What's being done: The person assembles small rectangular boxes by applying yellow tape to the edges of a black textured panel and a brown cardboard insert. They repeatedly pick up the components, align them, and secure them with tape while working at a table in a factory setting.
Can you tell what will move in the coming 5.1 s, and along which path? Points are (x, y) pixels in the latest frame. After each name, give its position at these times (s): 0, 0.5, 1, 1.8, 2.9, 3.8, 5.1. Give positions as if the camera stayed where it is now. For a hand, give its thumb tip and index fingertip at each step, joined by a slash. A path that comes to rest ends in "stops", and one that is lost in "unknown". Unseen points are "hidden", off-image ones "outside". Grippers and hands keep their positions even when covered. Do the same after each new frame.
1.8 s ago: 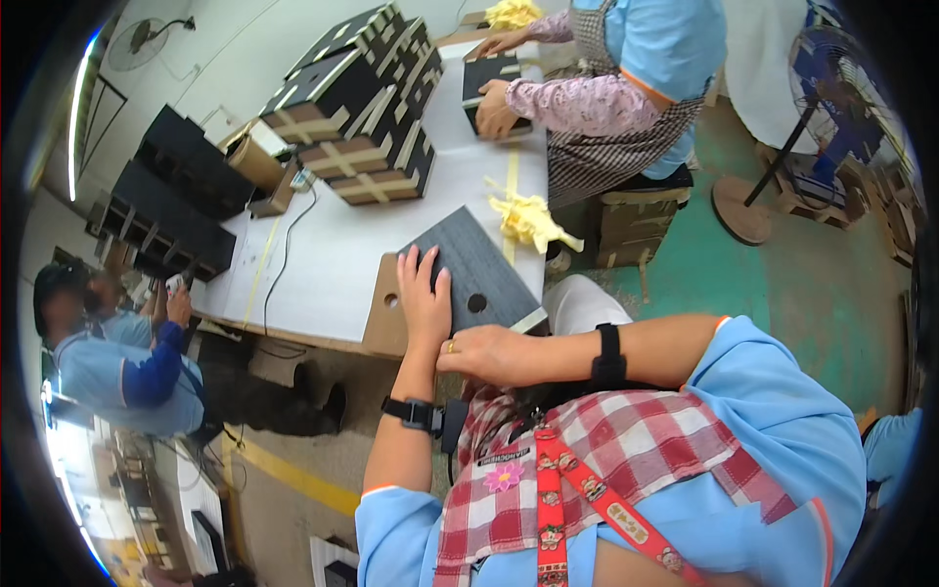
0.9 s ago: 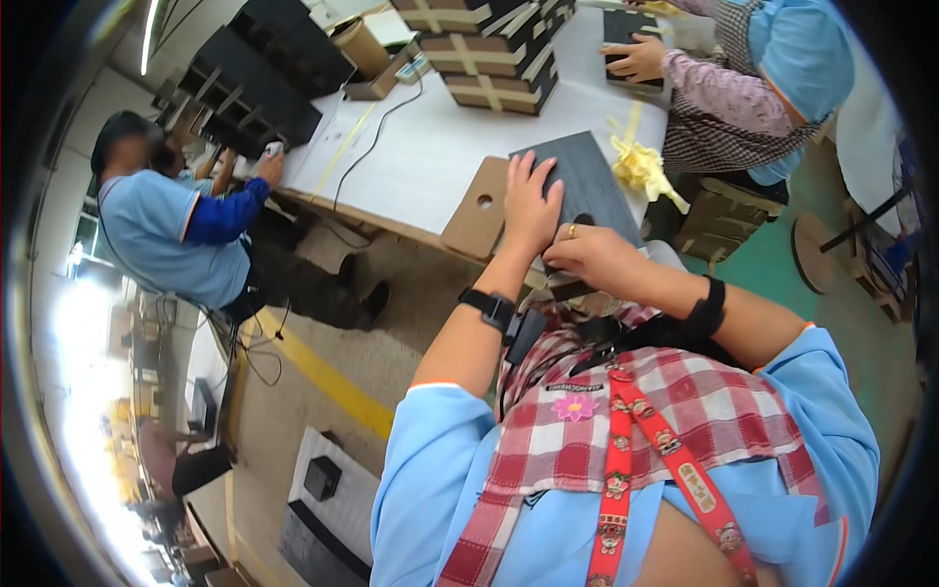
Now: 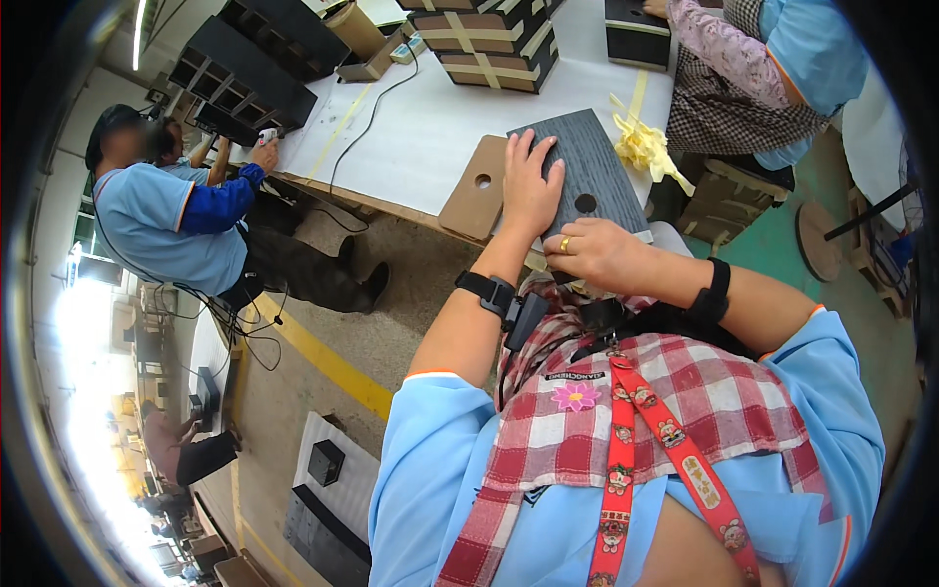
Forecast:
strip of yellow masking tape: (643, 236) (641, 236) (639, 236) (663, 249) (619, 116) hidden hidden
right hand: (571, 272)/(559, 263) (589, 285)/(571, 265) (573, 279)/(563, 273) (710, 270)/(711, 267) (632, 138)/(626, 109) (600, 255)/(590, 244) (622, 249)/(614, 244)

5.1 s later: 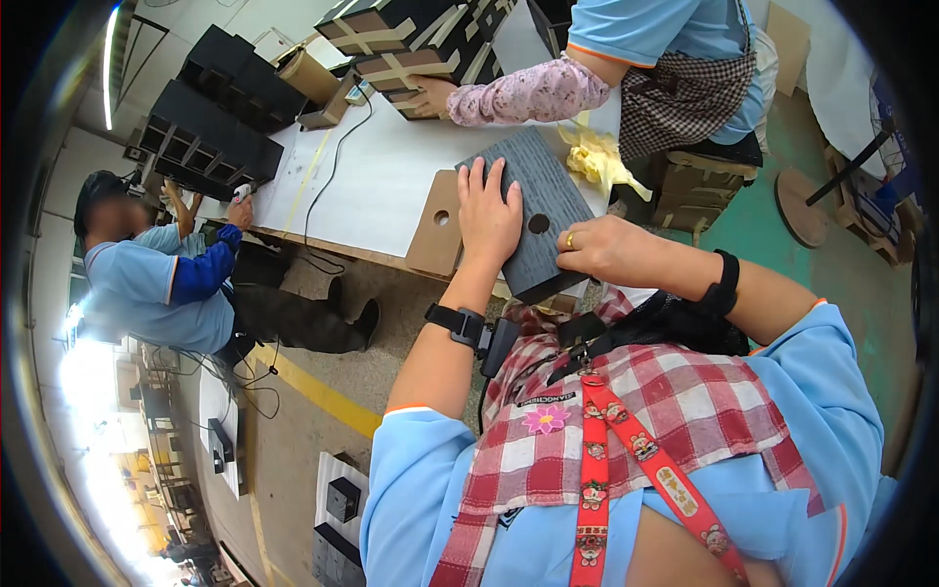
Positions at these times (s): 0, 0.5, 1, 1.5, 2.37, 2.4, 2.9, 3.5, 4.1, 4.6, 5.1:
black wood-grain box: (531, 213) (529, 210) (533, 211) (532, 212) (534, 214) (530, 215) (539, 213) (538, 216) (460, 221) (435, 222) (364, 230)
left hand: (515, 187)/(498, 163) (515, 189)/(499, 162) (515, 185)/(499, 160) (515, 185)/(499, 161) (511, 188)/(493, 164) (508, 190)/(489, 166) (514, 244)/(489, 213) (550, 302)/(557, 263) (425, 246)/(412, 241) (390, 249)/(396, 255) (356, 274)/(365, 258)
right hand: (581, 267)/(573, 264) (574, 282)/(557, 269) (570, 281)/(556, 269) (572, 259)/(569, 250) (631, 156)/(627, 150) (621, 136)/(617, 130) (596, 144)/(597, 138) (592, 198)/(592, 193) (581, 249)/(573, 237) (687, 491)/(651, 507) (640, 381)/(609, 375)

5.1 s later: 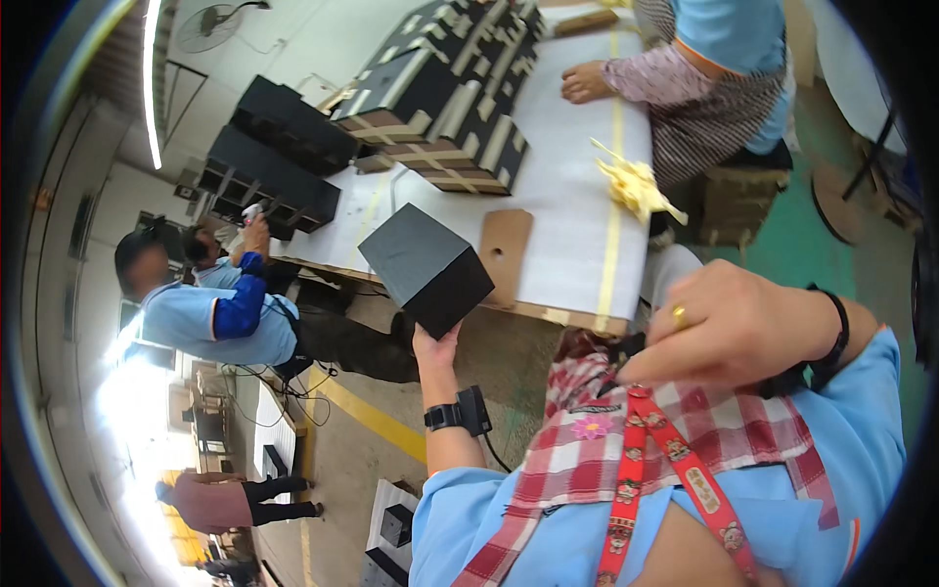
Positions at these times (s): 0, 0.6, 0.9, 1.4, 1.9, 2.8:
black wood-grain box: (427, 270) (430, 224) stops
brown cardboard panel with hole: (503, 257) (503, 257) (509, 261) (539, 252) (561, 237) (562, 235)
left hand: (421, 311)/(429, 296) (447, 256)/(460, 260) (514, 263)/(482, 262) (561, 277)/(526, 244) (572, 260)/(532, 226) (576, 290)/(552, 258)
right hand: (667, 380)/(640, 376) (671, 288)/(662, 284) (645, 315)/(639, 310) (735, 268)/(731, 266) (790, 426)/(787, 431) (775, 382)/(774, 393)

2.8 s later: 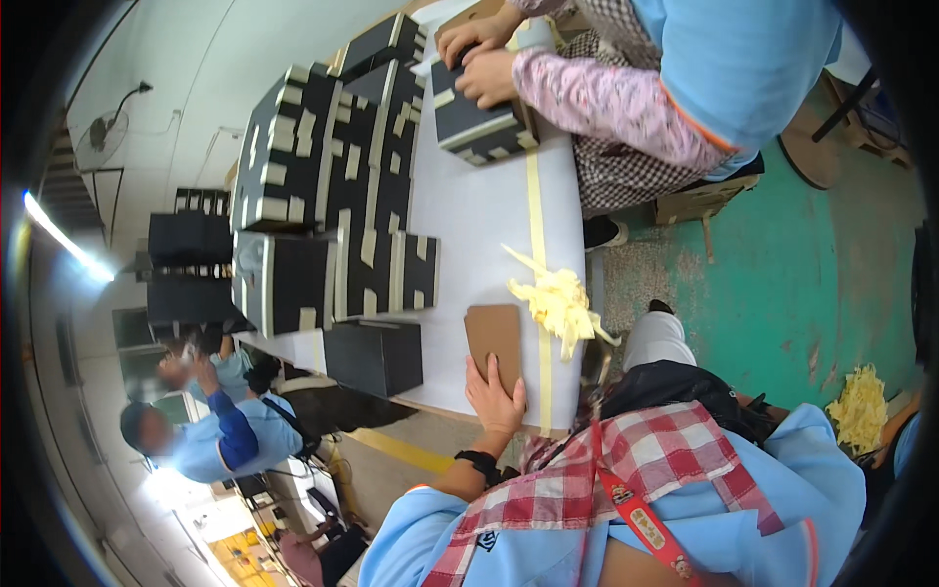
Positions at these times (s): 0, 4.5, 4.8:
brown cardboard panel with hole: (494, 349) (458, 375) (458, 375)
taped black box with cardboard insert: (282, 282) (275, 290) (294, 341)
strip of yellow masking tape: hidden (273, 298) (278, 344)
left hand: (523, 380)/(493, 356) outside outside
right hand: (743, 403)/(742, 409) (282, 293)/(268, 254) (283, 342)/(259, 287)

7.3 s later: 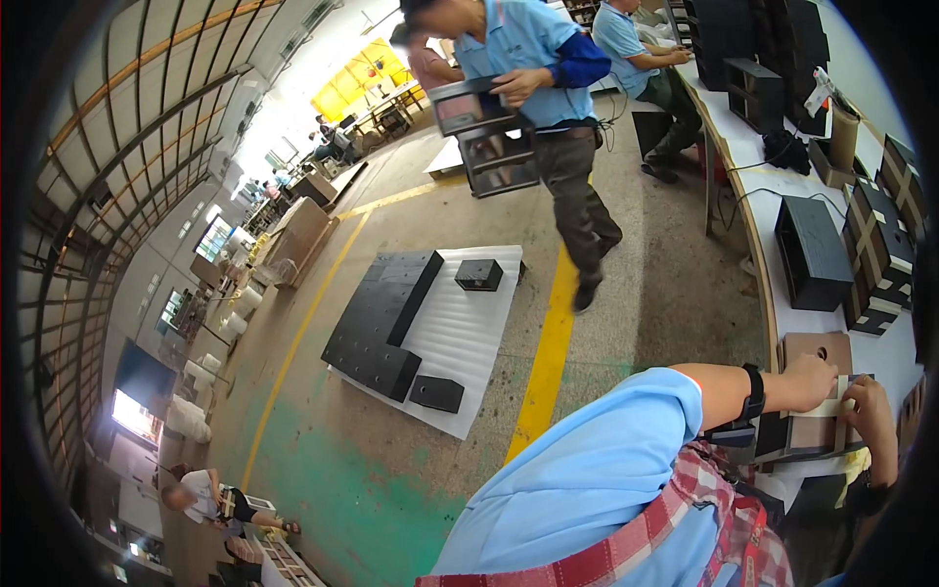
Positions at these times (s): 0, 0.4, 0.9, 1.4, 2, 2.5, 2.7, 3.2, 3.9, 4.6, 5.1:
taped black box with cardboard insert: (814, 415) (814, 421) (806, 420) (827, 418) (823, 420) (822, 416) (824, 415) (817, 411) (831, 422) (832, 419) (848, 426)
strip of yellow masking tape: hidden hidden hidden hidden hidden hidden hidden (868, 386) (893, 415) (865, 441) (815, 487)
left hand: (831, 385)/(824, 383) (827, 398)/(821, 396) (828, 391)/(824, 387) (830, 414)/(830, 404) (832, 405)/(829, 400) (835, 397)/(829, 392) (836, 389)/(828, 387) (727, 358)/(719, 369) (830, 419)/(839, 417) (839, 400)/(842, 402) (855, 395)/(867, 385)
right hand: (846, 421)/(849, 405) (848, 422)/(851, 410) (837, 421)/(836, 403) (848, 412)/(850, 406) (839, 406)/(843, 406) (837, 404)/(841, 401) (838, 403)/(843, 401) (872, 381)/(867, 384) unknown

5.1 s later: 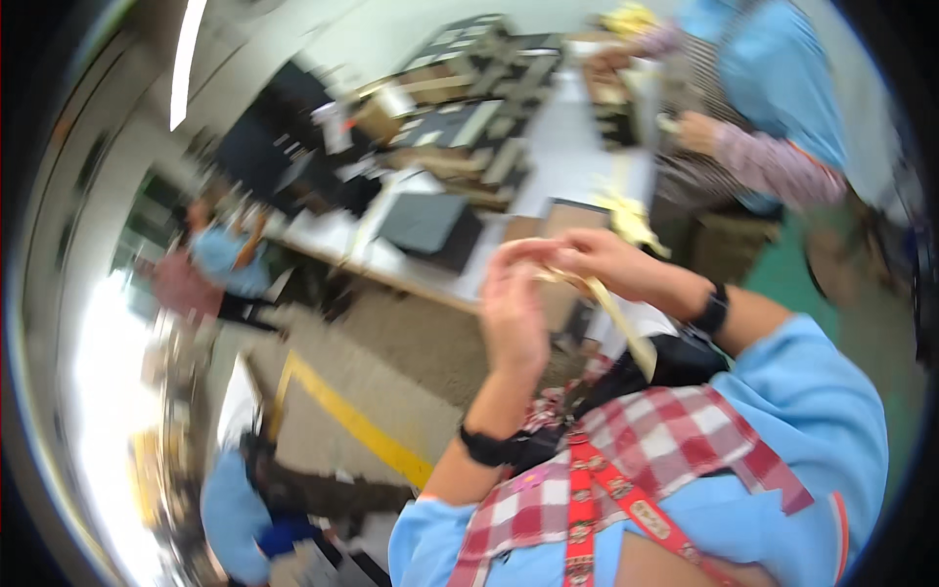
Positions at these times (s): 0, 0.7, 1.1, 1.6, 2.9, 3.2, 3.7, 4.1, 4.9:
taped black box with cardboard insert: (569, 264) (565, 267) (565, 267) (563, 264) (557, 269) (558, 271) (556, 278) (550, 283) (557, 278)
strip of yellow masking tape: (616, 316) (606, 195) (603, 187) (599, 195) hidden hidden hidden hidden hidden
left hand: (530, 263)/(528, 240) (561, 286)/(561, 272) (560, 284)/(561, 269) (560, 283)/(561, 269) (562, 282)/(563, 268) (563, 275)/(563, 264) (433, 280)/(440, 267) (380, 321)/(383, 307) (361, 369)/(360, 355)
right hand: (554, 255)/(545, 259) (605, 199)/(613, 196) (611, 190)/(615, 193) (607, 193)/(612, 194) (614, 198)/(612, 190) (616, 180)/(622, 171) (548, 241)/(544, 235) (549, 240)/(546, 233) (562, 251)/(554, 236)

